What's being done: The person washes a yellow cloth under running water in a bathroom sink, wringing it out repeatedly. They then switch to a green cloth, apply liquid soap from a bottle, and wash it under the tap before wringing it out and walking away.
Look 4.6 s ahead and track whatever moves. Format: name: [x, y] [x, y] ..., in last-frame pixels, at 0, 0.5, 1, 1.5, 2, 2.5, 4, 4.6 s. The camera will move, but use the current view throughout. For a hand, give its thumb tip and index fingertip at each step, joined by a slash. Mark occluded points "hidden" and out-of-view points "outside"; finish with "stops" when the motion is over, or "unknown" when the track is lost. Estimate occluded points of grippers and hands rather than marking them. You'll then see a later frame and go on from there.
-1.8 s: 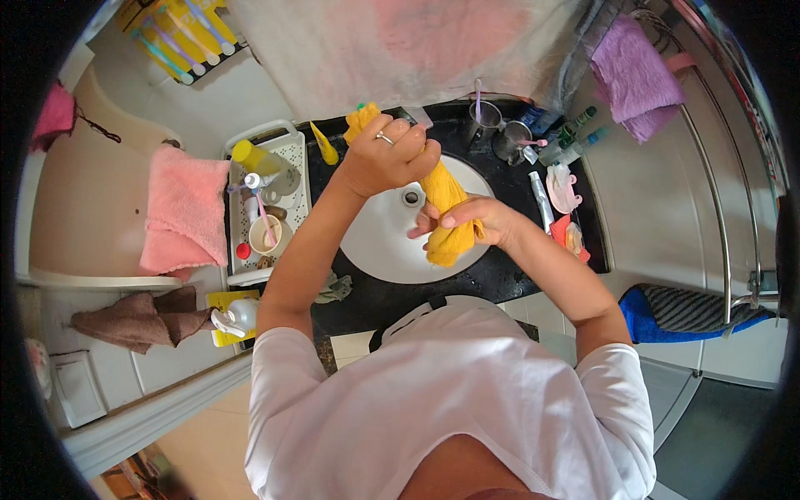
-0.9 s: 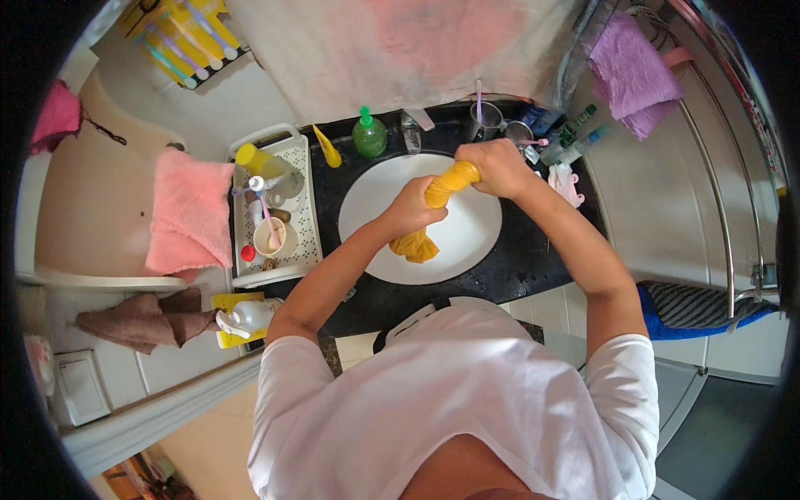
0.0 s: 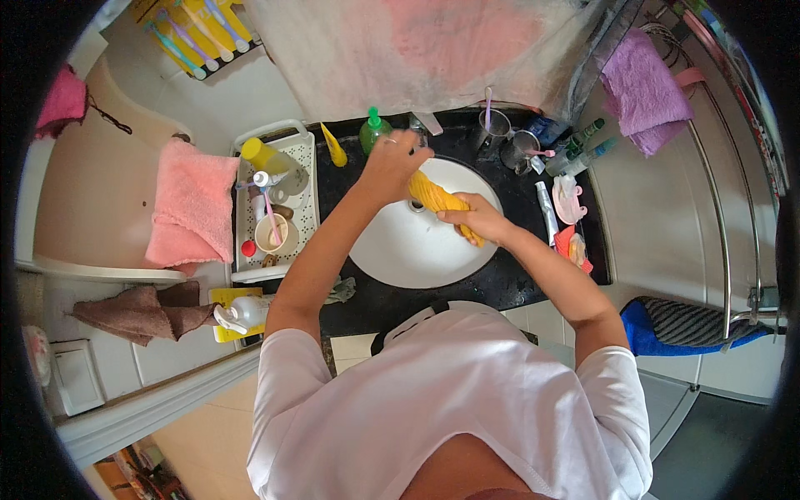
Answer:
yellow cloth: [431, 195] [432, 203] [447, 195] [449, 177] [443, 177] [440, 196] [496, 147] [600, 163]
left hand: [419, 174]/[432, 151] [474, 186]/[421, 164] [450, 140]/[448, 142] [435, 170]/[436, 160] [455, 199]/[449, 195] [456, 186]/[451, 180] [390, 142]/[395, 101] [521, 112]/[527, 95]
right hand: [440, 213]/[442, 216] [448, 219]/[418, 230] [440, 243]/[422, 228] [470, 215]/[468, 183] [465, 161]/[464, 150] [446, 148]/[455, 143] [601, 174]/[592, 144] [702, 242]/[705, 223]

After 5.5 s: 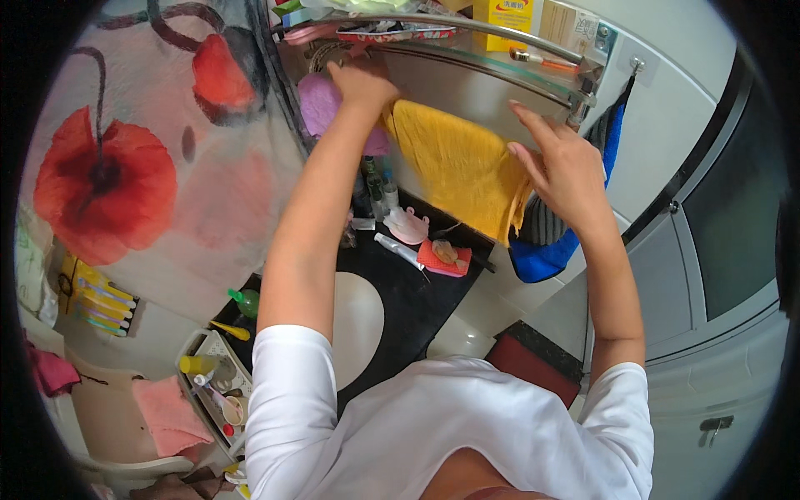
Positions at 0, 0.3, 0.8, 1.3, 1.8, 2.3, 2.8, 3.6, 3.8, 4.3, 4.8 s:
small gray-green cloth: [295, 422] [295, 422] [295, 422] [388, 346] [273, 359] [254, 341] [257, 337] [255, 325] [257, 325] [262, 328] [245, 297]
yellow tube: [231, 330] [231, 330] [231, 330] [231, 330] [231, 330] [231, 330] [233, 322] [238, 305] [225, 329] stops
left hand: [392, 76]/[374, 57] [393, 105]/[390, 103] [323, 387]/[314, 384] [406, 354]/[394, 336] [286, 360]/[267, 354] [278, 338]/[246, 342] [270, 336]/[249, 336] [271, 323]/[254, 319] [277, 333]/[266, 323] [277, 335]/[256, 327] [263, 297]/[240, 299]
right hand: [520, 151]/[519, 109] [507, 160]/[499, 140] [409, 333]/[400, 333] [406, 324]/[399, 325] [396, 323]/[389, 322] [241, 329]/[237, 314] [233, 316]/[237, 309] [244, 297]/[245, 294] [226, 322]/[226, 316] [223, 300]/[222, 293] [237, 296]/[241, 287]

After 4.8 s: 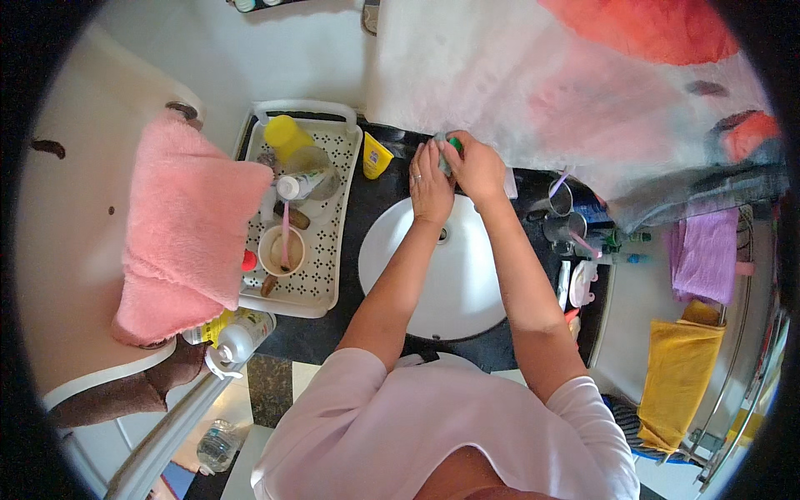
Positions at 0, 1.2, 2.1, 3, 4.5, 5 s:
small gray-green cloth: [441, 150] [447, 179] [461, 215] [505, 177] [507, 185] [532, 208]
green soap pump bottle: [451, 152] [477, 208] [427, 159] stops
steel mug with purple toothbrush: [555, 199] [555, 199] [555, 199] [555, 199] [555, 218] [571, 259]
left hand: [450, 169]/[432, 142] [429, 172]/[453, 170] [453, 234]/[455, 207] [498, 196]/[514, 194] [506, 208]/[503, 180] [521, 226]/[530, 212]
right hand: [444, 145]/[455, 140] [512, 211]/[514, 210] [453, 151]/[462, 136] [524, 207]/[522, 193] [538, 242]/[526, 247] [553, 289]/[542, 290]

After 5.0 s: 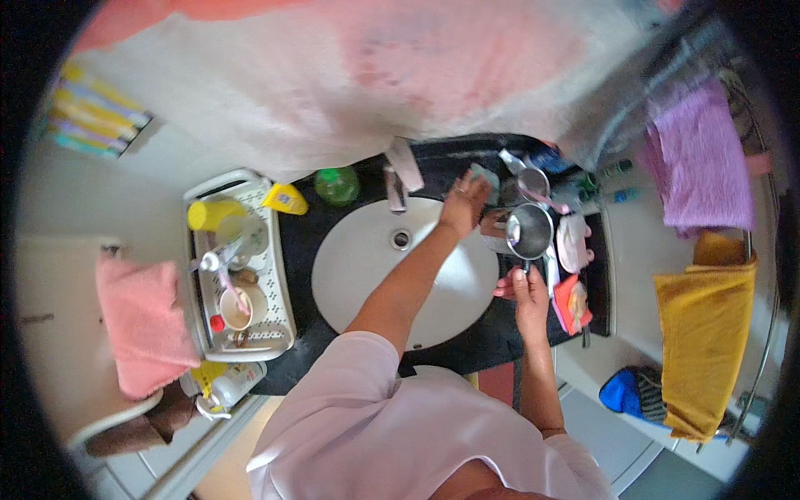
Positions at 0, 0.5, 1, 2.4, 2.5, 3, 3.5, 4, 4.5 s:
small gray-green cloth: [484, 182] [429, 256] [332, 142] [450, 203] [469, 202] [510, 242] [521, 277] [449, 358] [494, 231]
steel mug with purple toothbrush: [522, 231] [487, 161] stops
black and white toothpaste tube: [551, 267] [551, 267] [551, 267] [551, 267] [551, 267] [551, 267] [548, 245] [540, 252] [535, 321]
left hand: [482, 205]/[488, 186] [409, 256]/[421, 246] [309, 144]/[316, 126] [439, 226]/[453, 207] [461, 229]/[476, 215] [504, 273]/[520, 260] [516, 309]/[529, 295] [445, 383]/[449, 379] [490, 256]/[503, 243]
right hand: [519, 270]/[508, 273] [490, 182]/[484, 192] [476, 175]/[473, 183] [475, 300]/[472, 291] [496, 301]/[493, 293] [541, 292]/[544, 283] [545, 266]/[551, 250] [534, 272]/[547, 259] [518, 328]/[527, 318]

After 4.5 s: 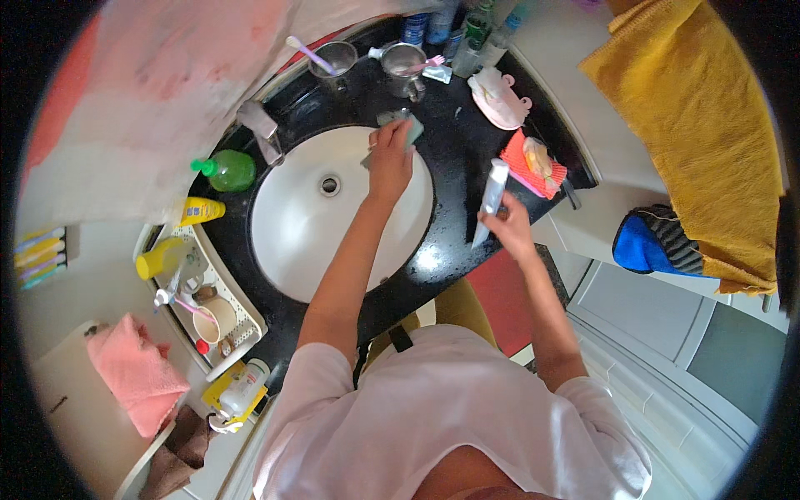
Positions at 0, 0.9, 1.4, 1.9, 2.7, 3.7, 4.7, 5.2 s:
small gray-green cloth: [400, 129] [431, 211] [319, 207] [264, 179] [297, 192] [316, 214] stops
black and white toothpaste tube: [491, 200] [493, 216] [360, 204] [318, 195] [303, 194] [307, 201] [438, 145] [436, 134]
left hand: [410, 156]/[415, 136] [474, 230]/[479, 213] [312, 195]/[301, 182] [242, 151]/[258, 135] [301, 200]/[282, 186] [329, 211]/[322, 205] [365, 242]/[359, 249] [356, 248]/[353, 247]
right hand: [481, 216]/[487, 202] [486, 210]/[475, 191] [351, 190]/[348, 179] [306, 171]/[310, 168] [305, 169]/[309, 169] [304, 207]/[308, 192] [437, 105]/[442, 113] [431, 101]/[434, 85]

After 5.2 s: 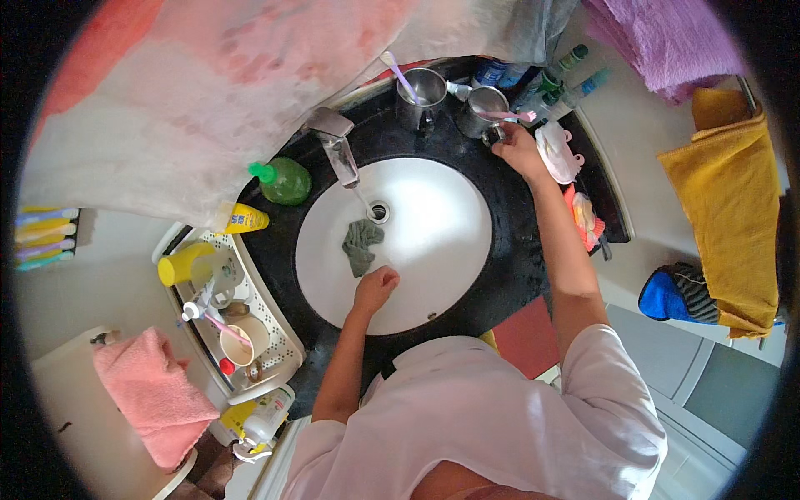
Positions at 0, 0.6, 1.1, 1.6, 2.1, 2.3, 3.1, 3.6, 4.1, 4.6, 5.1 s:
small gray-green cloth: [361, 244] [361, 244] [361, 244] [361, 244] [361, 244] [362, 233] [388, 214] [384, 228] [374, 230] [372, 207] [393, 215]
steel mug with pink toothbrush: [484, 111] [473, 126] [473, 126] [484, 102] stops
white and pale blue toothpaste tube: [460, 92] [483, 102] [493, 105] [548, 146] [503, 166] [506, 163] [510, 171] stops
left hand: [399, 278]/[395, 276] [459, 226]/[460, 216] [484, 183]/[459, 149] [505, 138]/[461, 112] [434, 225]/[437, 209] [387, 258]/[376, 231] [413, 248]/[406, 221] [411, 269]/[401, 240] [369, 223]/[365, 217] [371, 224]/[351, 206] [423, 234]/[413, 236]
right hand: [496, 143]/[498, 128] [510, 150]/[503, 120] [492, 113]/[499, 105] [558, 166]/[558, 167] [521, 185]/[521, 175] [526, 186]/[529, 167] [519, 276]/[514, 268] [505, 260]/[540, 236] [424, 276]/[423, 255] [402, 259]/[398, 246] [396, 187]/[378, 205]

